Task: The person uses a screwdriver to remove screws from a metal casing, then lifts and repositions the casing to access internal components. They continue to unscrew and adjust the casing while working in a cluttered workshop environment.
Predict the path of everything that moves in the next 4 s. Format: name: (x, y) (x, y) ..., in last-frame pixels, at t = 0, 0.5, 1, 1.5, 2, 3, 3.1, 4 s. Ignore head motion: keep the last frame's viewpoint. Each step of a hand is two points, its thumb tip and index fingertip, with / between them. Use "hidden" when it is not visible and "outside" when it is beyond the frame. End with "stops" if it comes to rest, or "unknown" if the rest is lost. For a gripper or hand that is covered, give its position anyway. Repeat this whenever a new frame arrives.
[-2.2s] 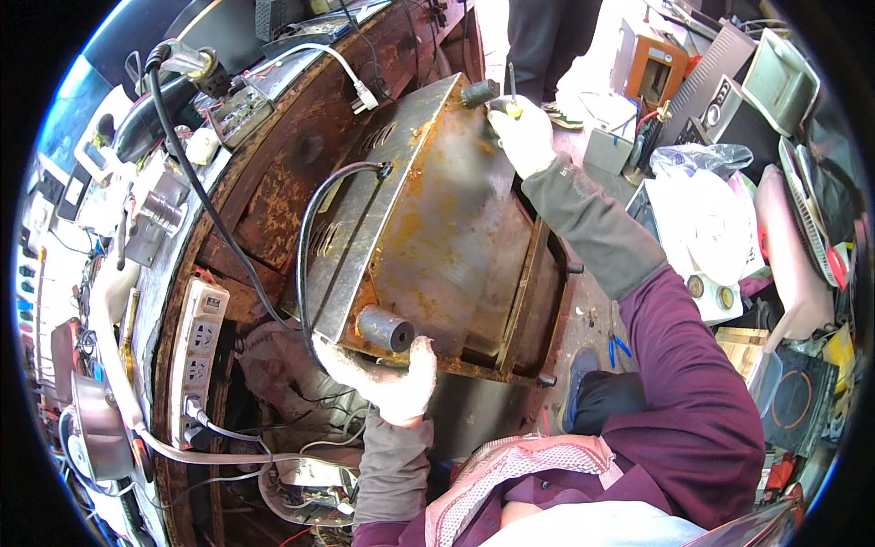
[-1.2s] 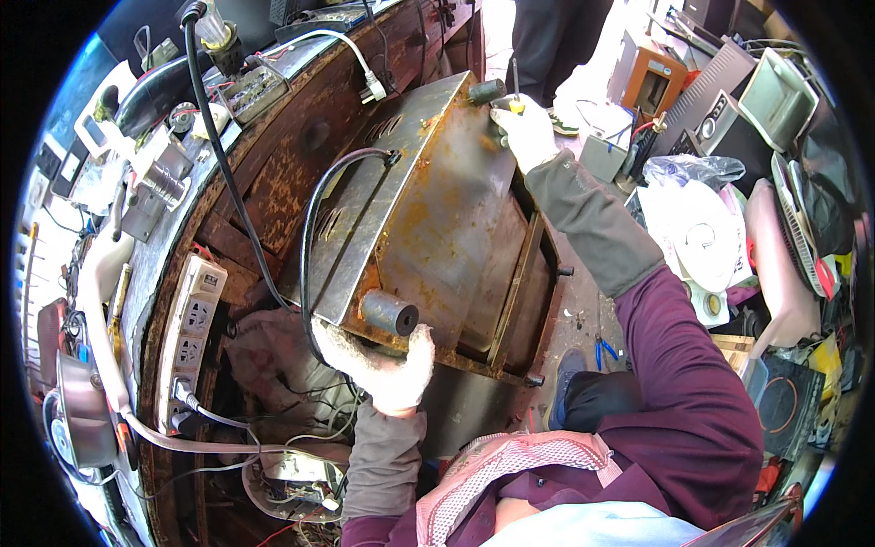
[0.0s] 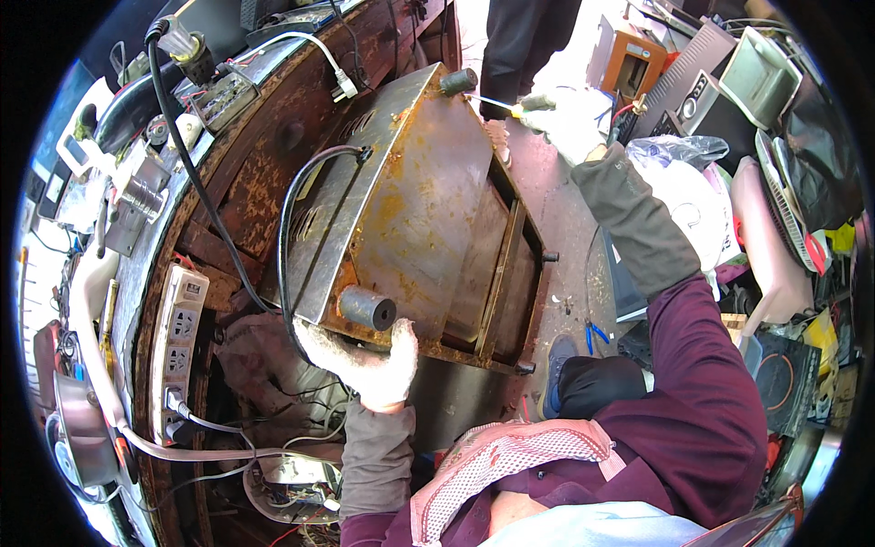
yellow and green screwdriver: (520, 109) (520, 110) (516, 84) (515, 80) (512, 82) stops
right hand: (523, 117)/(521, 108) (523, 118)/(519, 107) (533, 81)/(521, 66) (530, 62)/(529, 52) (527, 68)/(521, 55) (543, 74)/(541, 68) (532, 72)/(529, 65) (533, 74)/(528, 67)

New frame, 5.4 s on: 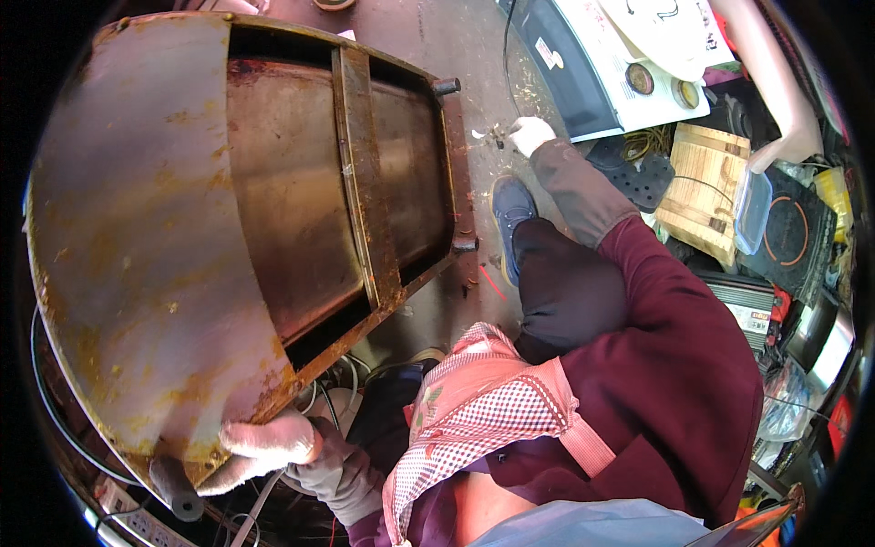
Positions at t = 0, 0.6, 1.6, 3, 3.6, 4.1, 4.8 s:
yellow and green screwdriver: (511, 131) hidden (193, 324) (132, 340) (127, 308) (126, 311) (131, 339)
rusty metal casing: (246, 219) (240, 198) (186, 335) (165, 305) (171, 309) (162, 306) (164, 310)
left hand: (215, 423)/(180, 475) (233, 421)/(205, 469) (258, 347)/(174, 392) (262, 335)/(176, 391) (261, 337)/(177, 395) stops
right hand: (511, 134)/(511, 131) (497, 133)/(501, 134) (118, 328)/(111, 300) (117, 361)/(107, 344) (126, 348)/(119, 324) (122, 342)/(116, 326) (126, 363)/(113, 347)

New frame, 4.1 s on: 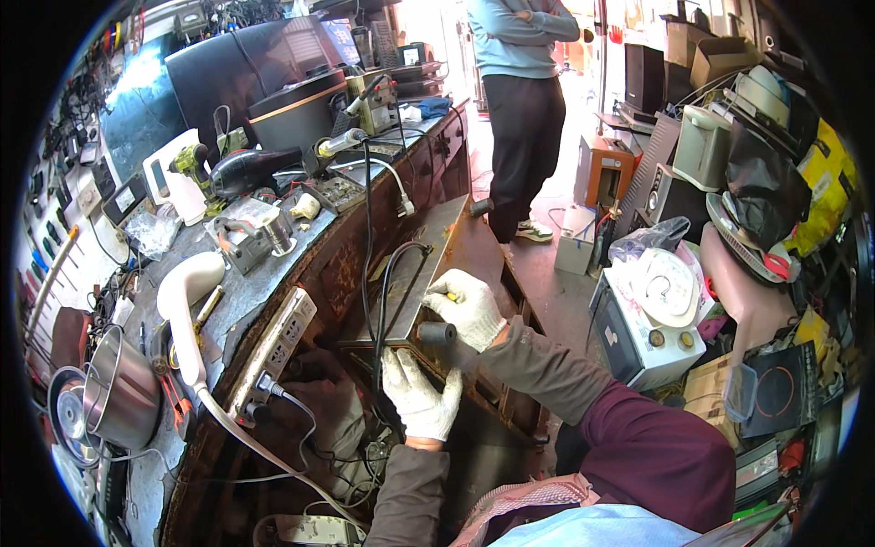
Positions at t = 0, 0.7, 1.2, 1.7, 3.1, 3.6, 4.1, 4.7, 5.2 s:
yellow and green screwdriver: (453, 295) (452, 301) (473, 276) (496, 249) (483, 280) (485, 289) stops
rusty metal casing: (448, 315) (448, 316) (449, 317) (456, 329) stops
left hand: (452, 374)/(400, 349) (453, 373)/(400, 349) (454, 371)/(401, 348) (457, 372)/(400, 347) (456, 372)/(399, 347) (455, 370)/(396, 346) (455, 370)/(396, 346) (446, 363)/(379, 333) (447, 362)/(384, 325)
right hand: (427, 301)/(431, 295) (428, 304)/(430, 295) (433, 304)/(432, 294) (516, 243)/(516, 223) (500, 278)/(496, 252) (506, 284)/(501, 262) (508, 293)/(504, 272) (499, 300)/(489, 296) (495, 291)/(480, 278)

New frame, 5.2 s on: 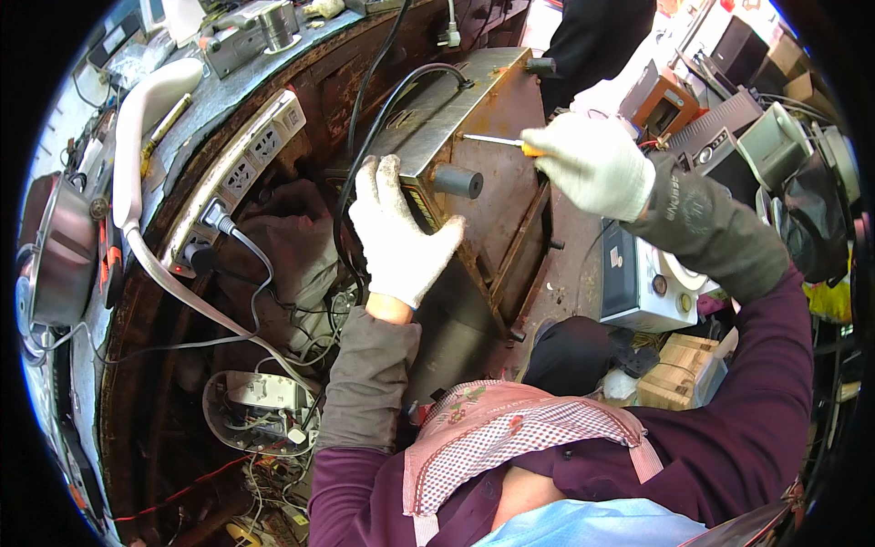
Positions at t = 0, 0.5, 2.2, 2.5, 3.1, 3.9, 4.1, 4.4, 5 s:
yellow and green screwdriver: (528, 146) (507, 141) (507, 137) (524, 142) (533, 138) (529, 150) (524, 154) (527, 148) (531, 143)
right hand: (540, 154)/(526, 133) (539, 158)/(523, 136) (543, 150)/(525, 128) (526, 142)/(528, 142) (556, 126)/(544, 117) (559, 165)/(558, 133) (565, 144)/(545, 145) (562, 156)/(557, 144) (566, 147)/(560, 121)

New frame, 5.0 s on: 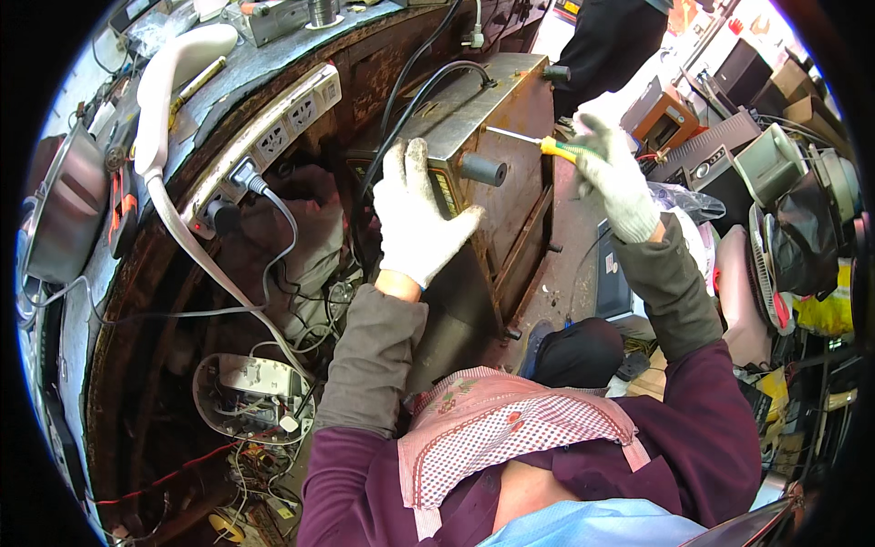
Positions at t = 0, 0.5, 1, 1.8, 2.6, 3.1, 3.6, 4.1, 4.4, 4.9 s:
yellow and green screwdriver: (548, 145) (549, 140) (546, 146) (544, 135) (586, 308) (533, 292) (556, 276) (624, 205) (594, 201) (567, 134)
rusty metal casing: (488, 187) (489, 186) (484, 185) (474, 187) (467, 198) (459, 186) (467, 172) (476, 179) stops
left hand: (471, 212)/(414, 143) (471, 211)/(414, 144) (468, 212)/(408, 142) (468, 210)/(408, 144) (411, 207)/(356, 143) (366, 206)/(324, 166) (398, 231)/(346, 156) (396, 245)/(389, 210) (422, 254)/(403, 224) (469, 264)/(444, 219)
right hand: (581, 151)/(576, 127) (578, 160)/(577, 125) (569, 161)/(567, 140) (576, 132)/(568, 128) (577, 304)/(577, 307) (538, 297)/(535, 301) (549, 273)/(549, 271) (605, 199)/(607, 193) (575, 197)/(570, 189) (542, 127)/(534, 122)

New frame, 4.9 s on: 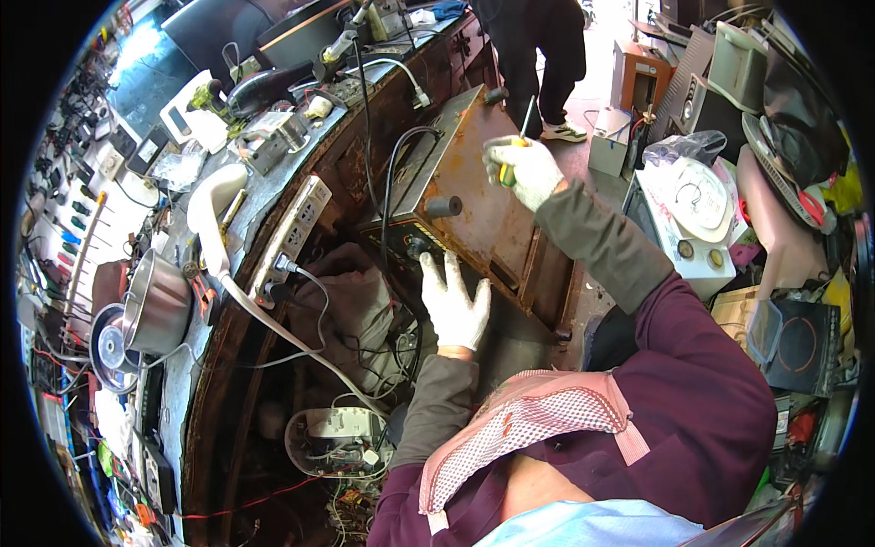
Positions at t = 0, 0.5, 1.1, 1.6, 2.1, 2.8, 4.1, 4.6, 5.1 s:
yellow and green screwdriver: (518, 144) (491, 125) (488, 129) (475, 130) (480, 128) (473, 119) (517, 116) (507, 120) (506, 117)
left hand: (483, 283)/(447, 253) (489, 293)/(450, 257) (491, 294)/(453, 257) (491, 293)/(453, 255) (496, 297)/(456, 259) (497, 291)/(455, 251) (491, 298)/(449, 263) (491, 298)/(448, 265) (490, 305)/(448, 264)
right hand: (494, 148)/(489, 147) (467, 131)/(464, 129) (464, 134)/(467, 133) (456, 131)/(473, 136) (461, 132)/(475, 137) (461, 129)/(470, 139) (530, 118)/(540, 88) (522, 122)/(529, 98) (523, 114)/(522, 96)

